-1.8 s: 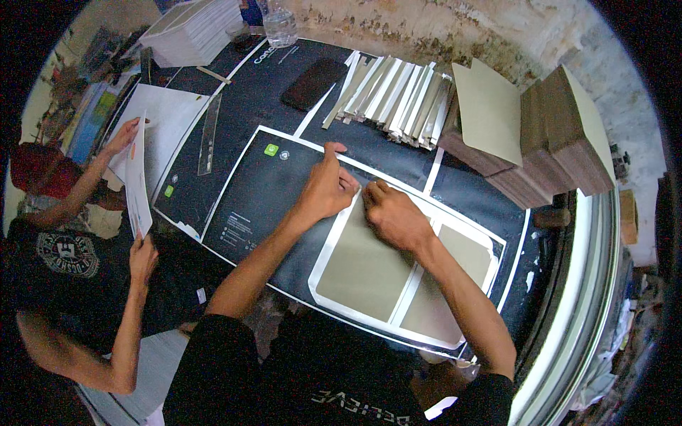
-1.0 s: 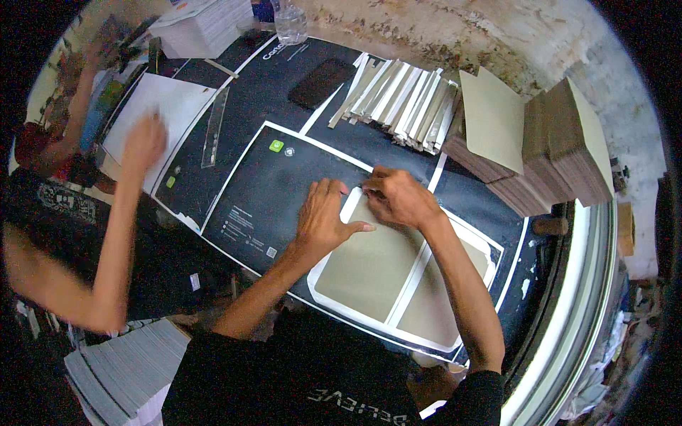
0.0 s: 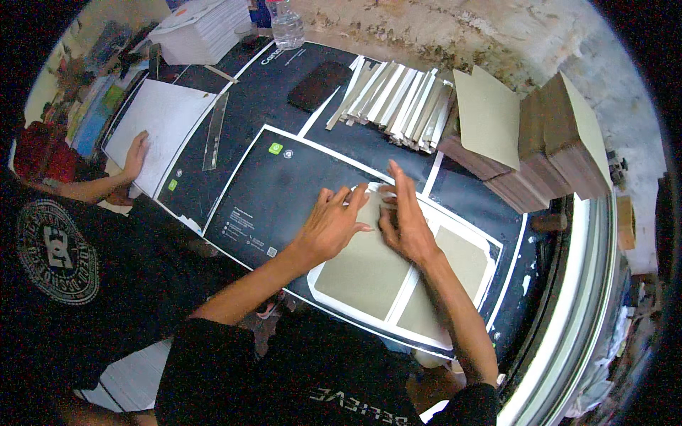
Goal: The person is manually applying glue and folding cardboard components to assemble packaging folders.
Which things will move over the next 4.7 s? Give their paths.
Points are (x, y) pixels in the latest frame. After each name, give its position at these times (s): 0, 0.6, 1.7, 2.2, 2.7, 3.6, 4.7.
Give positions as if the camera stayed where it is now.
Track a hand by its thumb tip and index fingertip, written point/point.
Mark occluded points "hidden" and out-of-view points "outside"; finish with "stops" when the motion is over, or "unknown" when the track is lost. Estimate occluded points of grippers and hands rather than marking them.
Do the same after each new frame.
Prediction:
grey cardboard folder cover with white paper border: (405, 271) (408, 269) (417, 271) (412, 264) (473, 275) (380, 260) (370, 265)
left hand: (367, 229)/(365, 191) (337, 198)/(329, 183) (453, 267)/(477, 235) (457, 278)/(483, 257) (551, 260)/(581, 238) (291, 221)/(292, 199) (449, 258)/(452, 240)
right hand: (391, 214)/(392, 164) (372, 224)/(384, 174) (441, 315)/(452, 300) (479, 336)/(482, 327) (493, 331)/(455, 292) (462, 265)/(472, 241) (463, 258)/(463, 248)

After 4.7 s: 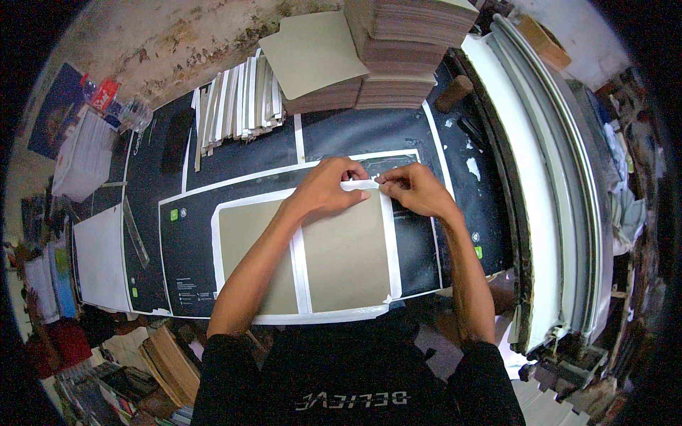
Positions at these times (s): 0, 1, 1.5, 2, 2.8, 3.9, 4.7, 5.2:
left hand: (368, 199)/(362, 181) (369, 182)/(370, 177) (368, 182)/(370, 177) (372, 197)/(389, 166) (371, 191)/(387, 160) (372, 195)/(383, 161) (371, 194)/(379, 161) (367, 193)/(373, 165)
right hand: (385, 188)/(381, 179) (381, 191)/(382, 181) (379, 195)/(380, 182) (397, 194)/(396, 179) (385, 194)/(386, 185) stops

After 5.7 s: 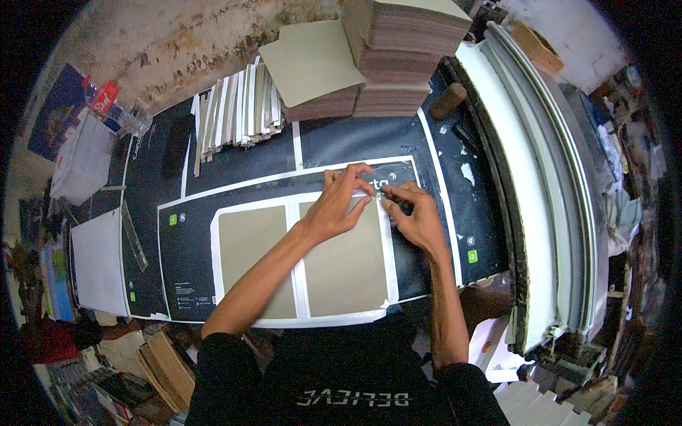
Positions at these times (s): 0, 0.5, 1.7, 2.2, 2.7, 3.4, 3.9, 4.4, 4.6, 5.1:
left hand: (364, 200)/(366, 172) (365, 202)/(368, 171) (363, 229)/(367, 193) (362, 230)/(369, 193) (358, 226)/(357, 186) (361, 229)/(372, 195) (362, 227)/(363, 200) (352, 226)/(360, 197) (354, 248)/(358, 201) (364, 267)/(354, 215)
right hand: (385, 199)/(385, 190) (385, 200)/(384, 191) (391, 207)/(406, 165) (382, 205)/(389, 157) (369, 217)/(370, 170) (418, 210)/(435, 185) (390, 212)/(408, 169) (377, 227)/(376, 180) (375, 231)/(397, 180) (372, 219)/(395, 167)

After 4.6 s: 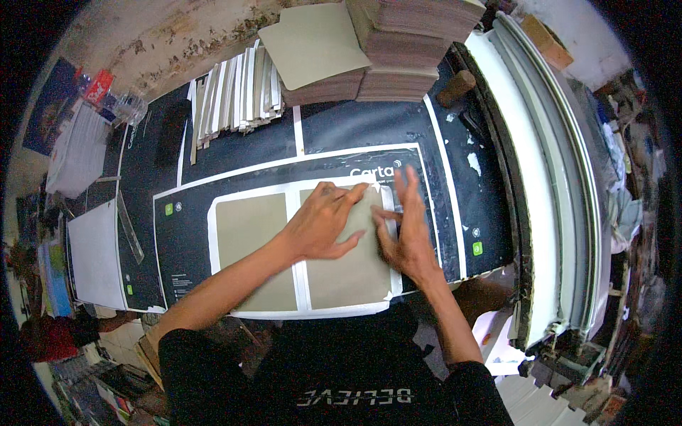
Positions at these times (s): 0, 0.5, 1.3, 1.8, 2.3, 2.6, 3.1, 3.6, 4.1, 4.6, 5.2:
grey cardboard folder cover with white paper border: (299, 250) (301, 250) (298, 251) (298, 251) (304, 247) (301, 246) (325, 246) (334, 243) stops
black smartphone: (173, 133) (173, 133) (173, 133) (173, 133) (173, 133) (173, 133) (173, 133) (178, 130) (180, 163) (181, 181) (176, 155)
left hand: (357, 238)/(363, 189) (367, 258)/(357, 203) (285, 220)/(321, 197) (266, 188)/(251, 172) (247, 230)/(209, 197) (247, 228)/(218, 199) (262, 211)/(237, 185) (193, 152)/(154, 145) (203, 195)/(163, 180) (211, 212)/(170, 195) (198, 186)/(160, 174)
right hand: (380, 220)/(403, 169) (377, 209)/(403, 155) (334, 261)/(334, 252) (334, 275)/(336, 235) (370, 228)/(376, 186) (313, 265)/(300, 224) (322, 215)/(308, 200) (283, 228)/(279, 221) (217, 131)/(221, 121) (200, 137)/(208, 127) (241, 149)/(250, 154)

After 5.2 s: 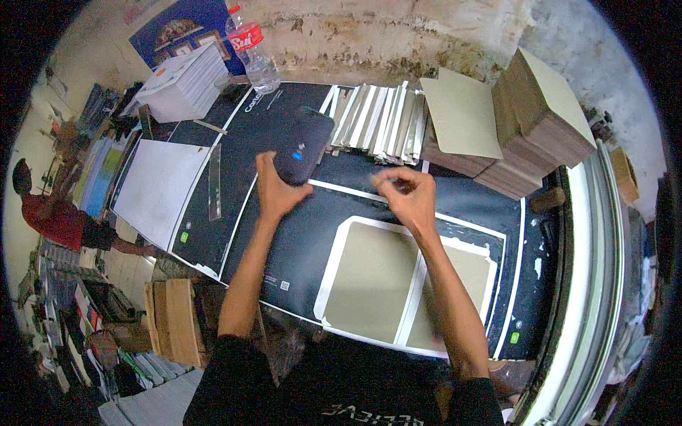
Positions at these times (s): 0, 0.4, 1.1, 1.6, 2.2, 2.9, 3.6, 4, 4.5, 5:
left hand: (304, 183)/(274, 153) (299, 164)/(276, 135) (350, 229)/(346, 195) (352, 225)/(341, 187) (348, 224)/(338, 183) (350, 224)/(337, 182) (350, 226)/(340, 182) (351, 224)/(344, 183) (352, 241)/(359, 199) (342, 240)/(326, 195)
right hand: (375, 176)/(377, 184) (374, 217)/(364, 202) (368, 218)/(358, 206) (366, 215)/(360, 189) (364, 219)/(360, 212) (364, 221)/(360, 212) (373, 210)/(365, 205) (370, 246)/(370, 230) (369, 248)/(374, 209) (368, 248)/(362, 200)

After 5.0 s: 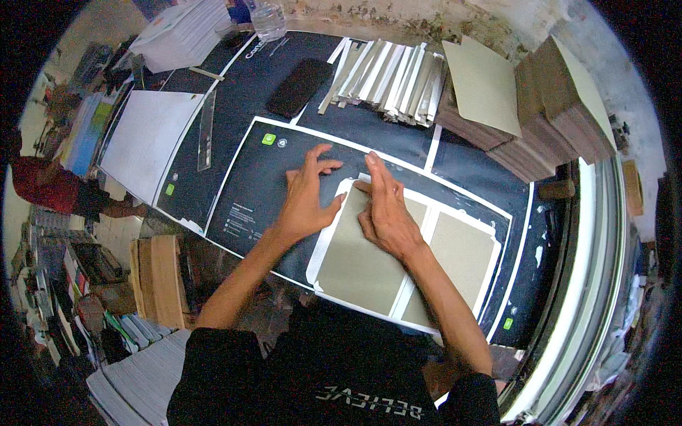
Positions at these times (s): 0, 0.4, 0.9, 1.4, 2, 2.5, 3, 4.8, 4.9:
left hand: (341, 199)/(329, 148) (345, 192)/(351, 146) (346, 182)/(373, 149) (346, 185)/(374, 146) (349, 185)/(374, 145) (347, 177)/(368, 140) (348, 177)/(348, 128) (348, 200)/(334, 156) (351, 206)/(338, 160)
right hand: (369, 209)/(369, 157) (373, 206)/(377, 158) (370, 205)/(376, 161) (363, 210)/(369, 162) (361, 208)/(370, 162) (367, 204)/(369, 162) (362, 206)/(363, 167) (370, 198)/(348, 156) (370, 203)/(352, 159)

